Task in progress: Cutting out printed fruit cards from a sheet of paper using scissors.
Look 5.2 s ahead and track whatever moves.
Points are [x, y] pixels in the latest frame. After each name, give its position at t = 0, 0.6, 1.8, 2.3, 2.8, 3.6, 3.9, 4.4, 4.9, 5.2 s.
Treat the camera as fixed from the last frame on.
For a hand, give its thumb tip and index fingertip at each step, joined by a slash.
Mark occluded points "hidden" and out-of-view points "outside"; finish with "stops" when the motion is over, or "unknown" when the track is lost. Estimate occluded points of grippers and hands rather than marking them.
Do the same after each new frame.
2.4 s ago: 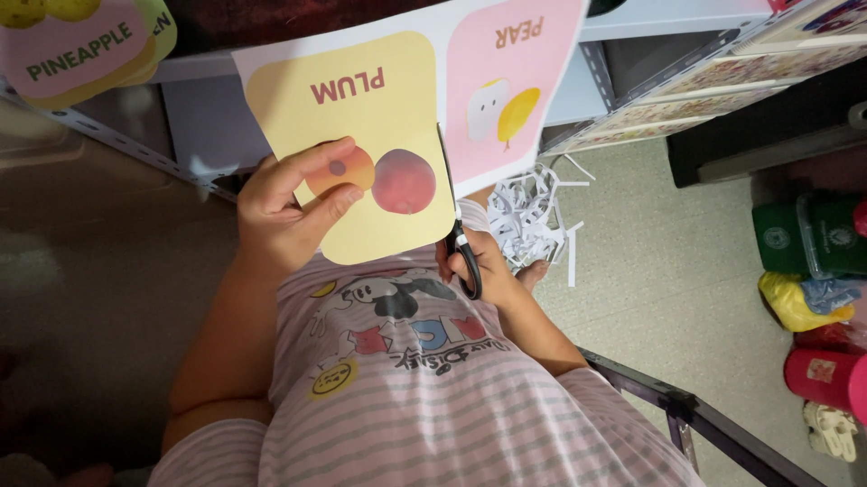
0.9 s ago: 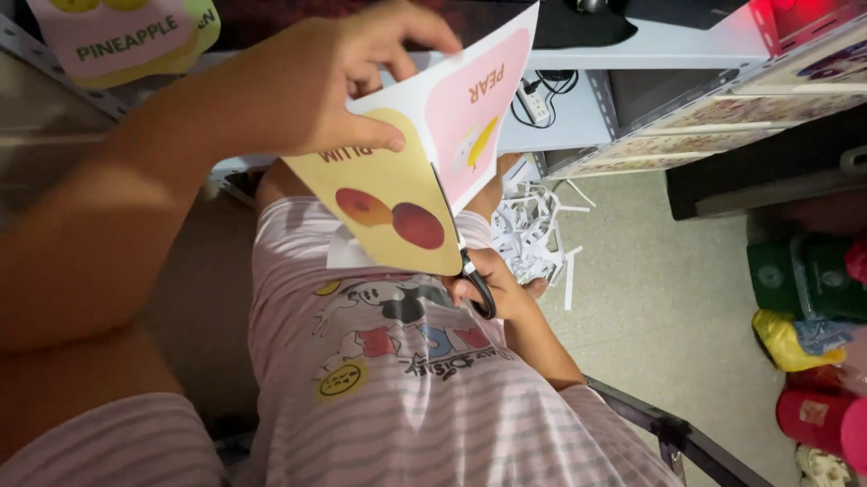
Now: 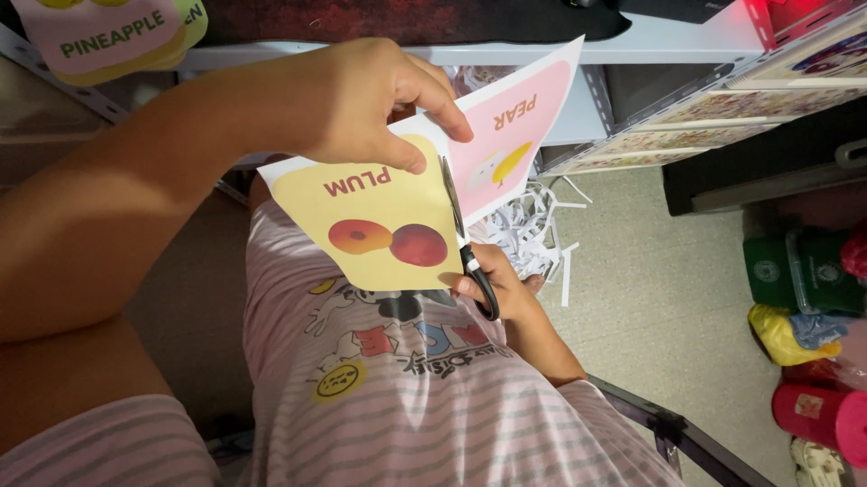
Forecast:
black-handled scissors: [463, 243] [463, 238] [453, 231] [476, 217] [467, 218] [460, 197] [475, 190] [510, 181] [520, 180] [472, 219]
yellow plum card: [368, 216] [379, 220] [355, 201] [330, 89] [305, 102] [256, 125] [287, 229] [400, 222] [396, 203] [392, 198]
paper sheet with pink pear card: [509, 133] [512, 122] [510, 132] [493, 31] [440, 33] [325, 38] stops
left hand: [416, 168]/[467, 145] [423, 175]/[468, 152] [404, 176]/[463, 152] [310, 10]/[263, 23] unknown
right hand: [452, 278]/[446, 276] [458, 276]/[449, 270] [456, 271]/[454, 281] [477, 259]/[466, 268] [466, 259]/[460, 270] [455, 234]/[447, 255] [444, 236]/[446, 233] [445, 204]/[464, 197] [464, 209]/[471, 191] [440, 257]/[449, 248]

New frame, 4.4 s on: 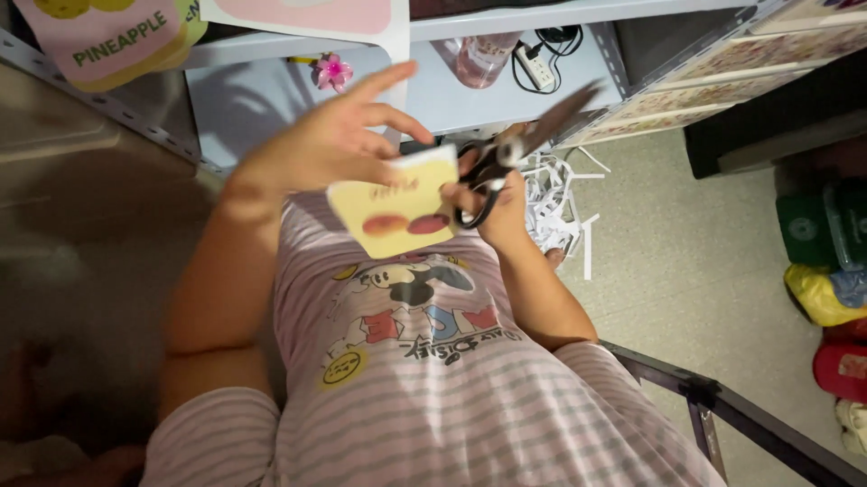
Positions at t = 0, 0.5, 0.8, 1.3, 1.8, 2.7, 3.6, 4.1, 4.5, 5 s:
black-handled scissors: [509, 152] [520, 149] [473, 194] [478, 206] [475, 206] [468, 209] [471, 209] [476, 204] stops
yellow plum card: [398, 203] [392, 184] [387, 179] [395, 189] [397, 184] [388, 179] [389, 179] [401, 192] [393, 193] [392, 211]
left hand: [393, 195]/[410, 72] [373, 197]/[290, 128] [369, 212]/[344, 167] [378, 222]/[357, 181] [381, 223]/[360, 183] [374, 220]/[351, 181] [375, 220]/[352, 183] [381, 230]/[362, 193] [375, 233]/[354, 193] [369, 241]/[353, 195]
right hand: [444, 181]/[463, 173] [464, 185]/[470, 166] [443, 235]/[451, 225] [455, 239]/[443, 231] [459, 239]/[440, 227] [452, 238]/[439, 220] [450, 158]/[456, 149] [456, 245]/[444, 229] [457, 240]/[446, 232] [454, 241]/[455, 241]

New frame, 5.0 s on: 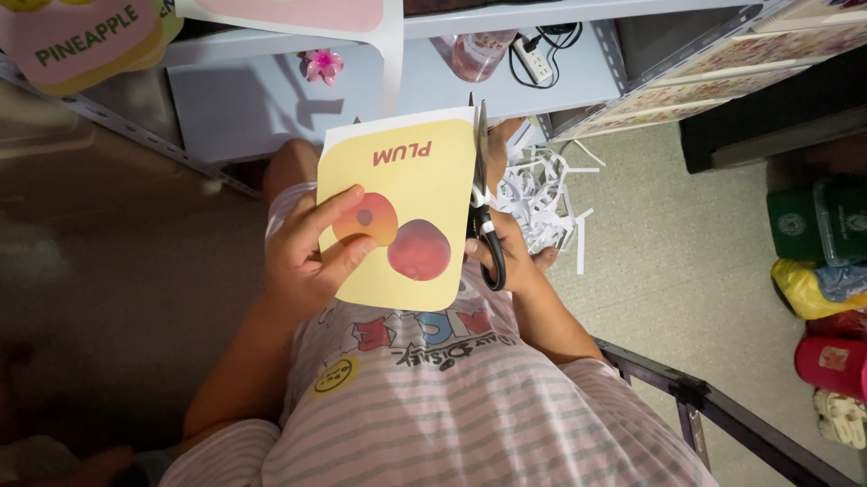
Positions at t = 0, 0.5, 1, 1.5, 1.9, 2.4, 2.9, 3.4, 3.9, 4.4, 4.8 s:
black-handled scissors: [480, 199] [478, 202] [478, 207] [472, 215] [468, 221] [466, 222] [450, 215] [466, 214] [474, 211] stops
yellow plum card: [396, 210] [384, 207] [373, 199] [353, 197] [334, 197] [321, 193] [365, 176] [352, 149] [347, 149] stops
left hand: [371, 241]/[356, 193] [363, 236]/[342, 180] [343, 232]/[332, 167] [318, 228]/[315, 158] [295, 218]/[305, 148] [275, 198]/[293, 136] [319, 211]/[300, 166] [328, 208]/[298, 182] [320, 205]/[296, 185] [304, 202]/[278, 176] [316, 207]/[285, 171]
right hand: [459, 241]/[459, 240] [465, 248]/[464, 254] [467, 252]/[471, 260] [466, 257]/[474, 266] [469, 261]/[478, 270] [468, 262]/[481, 271] [443, 253]/[452, 272] [455, 256]/[454, 274] [465, 256]/[462, 269] stops

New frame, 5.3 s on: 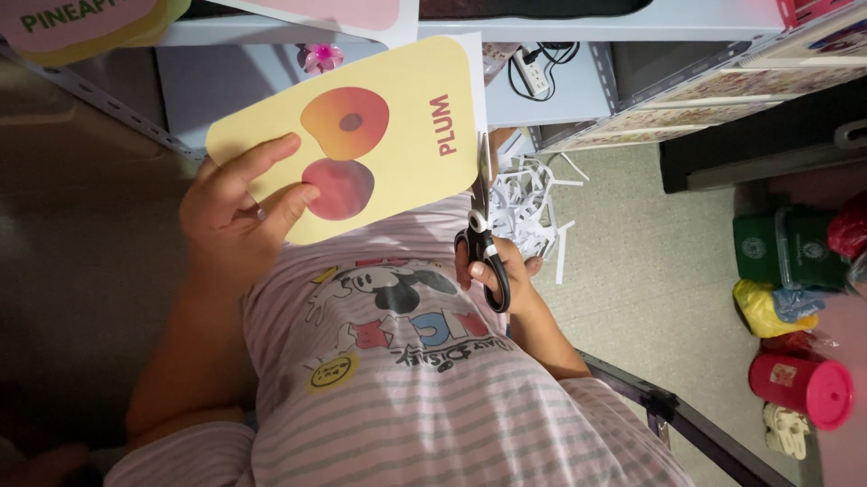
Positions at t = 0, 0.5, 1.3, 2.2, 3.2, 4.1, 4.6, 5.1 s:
black-handled scissors: [478, 222] [479, 221] [478, 222] [477, 220] [490, 227] [497, 220] stops
yellow plum card: [347, 141] [349, 138] [350, 141] [354, 145] [374, 176] [384, 191] stops
left hand: [313, 186]/[286, 148] [314, 178]/[289, 141] [308, 180]/[290, 141] [313, 183]/[297, 145] [327, 209]/[324, 173] [334, 218]/[333, 180] stops

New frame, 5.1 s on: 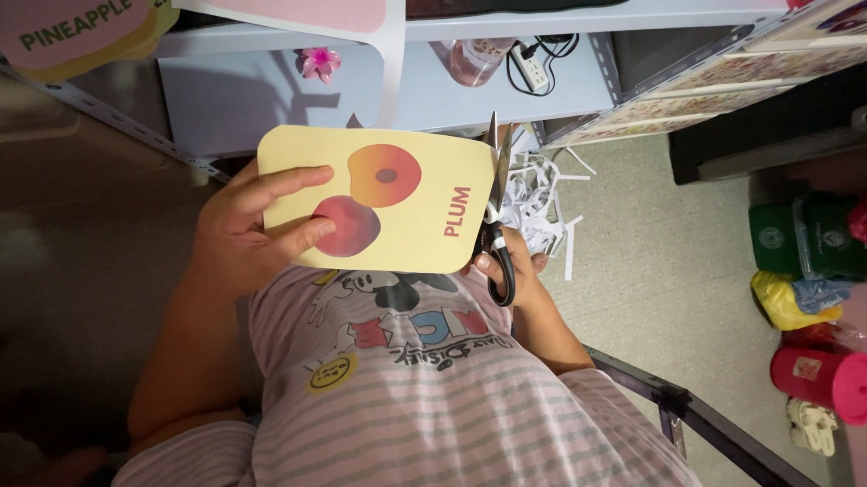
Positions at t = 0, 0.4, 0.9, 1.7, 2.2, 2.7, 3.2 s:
yellow plum card: [375, 198] [372, 193] [357, 180] [342, 160] [348, 160] [354, 170] [349, 162]
left hand: [331, 221]/[326, 178] [327, 213]/[324, 174] [309, 197]/[302, 157] [286, 174]/[268, 135] [292, 174]/[273, 137] [299, 184]/[279, 145] [292, 174]/[273, 138]
right hand: [468, 261]/[466, 259] [471, 258]/[460, 258] [473, 263]/[464, 265] [475, 265]/[473, 275] stops

